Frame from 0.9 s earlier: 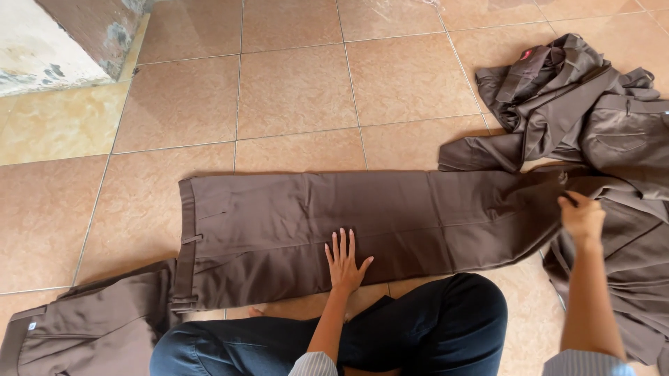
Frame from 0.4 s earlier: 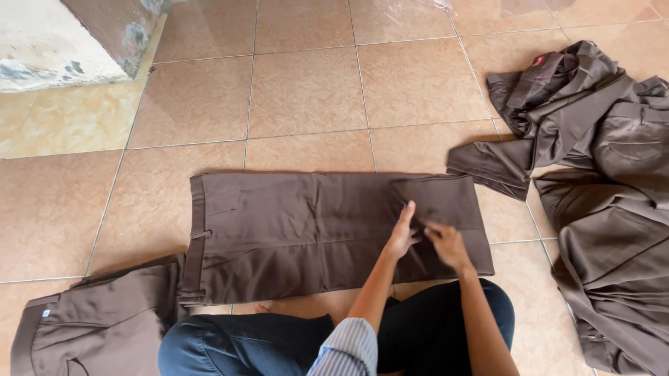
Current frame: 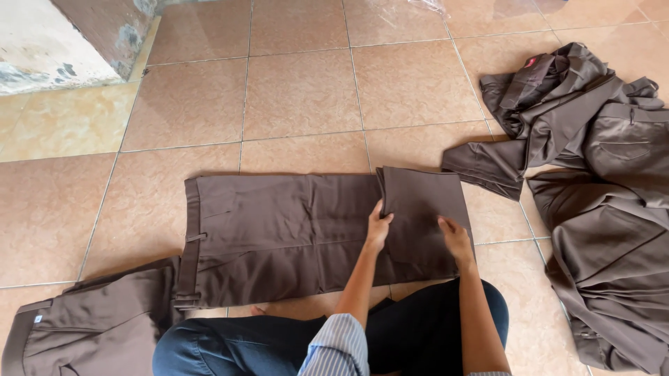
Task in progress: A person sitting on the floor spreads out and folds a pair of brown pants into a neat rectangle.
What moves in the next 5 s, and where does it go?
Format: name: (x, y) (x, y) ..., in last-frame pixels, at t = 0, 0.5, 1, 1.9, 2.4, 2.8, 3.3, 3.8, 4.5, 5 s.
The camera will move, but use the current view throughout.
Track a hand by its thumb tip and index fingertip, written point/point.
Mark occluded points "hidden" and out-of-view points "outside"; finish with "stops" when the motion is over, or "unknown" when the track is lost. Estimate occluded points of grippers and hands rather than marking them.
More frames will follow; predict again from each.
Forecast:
left hand: (394, 215)/(384, 197) (370, 228)/(357, 209) (376, 243)/(366, 220) (399, 233)/(401, 223) (347, 220)/(336, 205) (345, 226)/(324, 223) (345, 234)/(328, 214) (354, 242)/(338, 222) (337, 222)/(332, 225) (348, 238)/(342, 221)
right hand: (438, 219)/(440, 219) (435, 235)/(452, 222) (441, 231)/(461, 220) (411, 202)/(421, 198) (368, 230)/(372, 221) (390, 238)/(403, 222) (380, 233)/(388, 213) (379, 234)/(384, 216) (424, 228)/(430, 232) (412, 229)/(426, 232)

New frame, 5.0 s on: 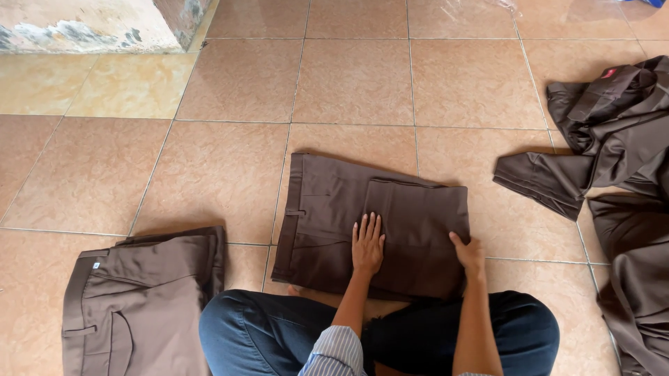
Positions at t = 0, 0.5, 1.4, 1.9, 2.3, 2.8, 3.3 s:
brown pants: (373, 228) (384, 227) (379, 235) (395, 218) (392, 226) (393, 236) (394, 246)
left hand: (385, 235)/(381, 216) (408, 234)/(410, 216) (341, 219)/(330, 215) (359, 211)/(350, 198) (358, 221)/(353, 211) (357, 218)/(345, 223) (366, 236)/(351, 231)
right hand: (451, 233)/(465, 238) (412, 206)/(427, 205) (398, 238)/(409, 221) (427, 232)/(438, 210) (445, 231)/(436, 233) (440, 232)/(445, 242) (413, 243)/(427, 244)

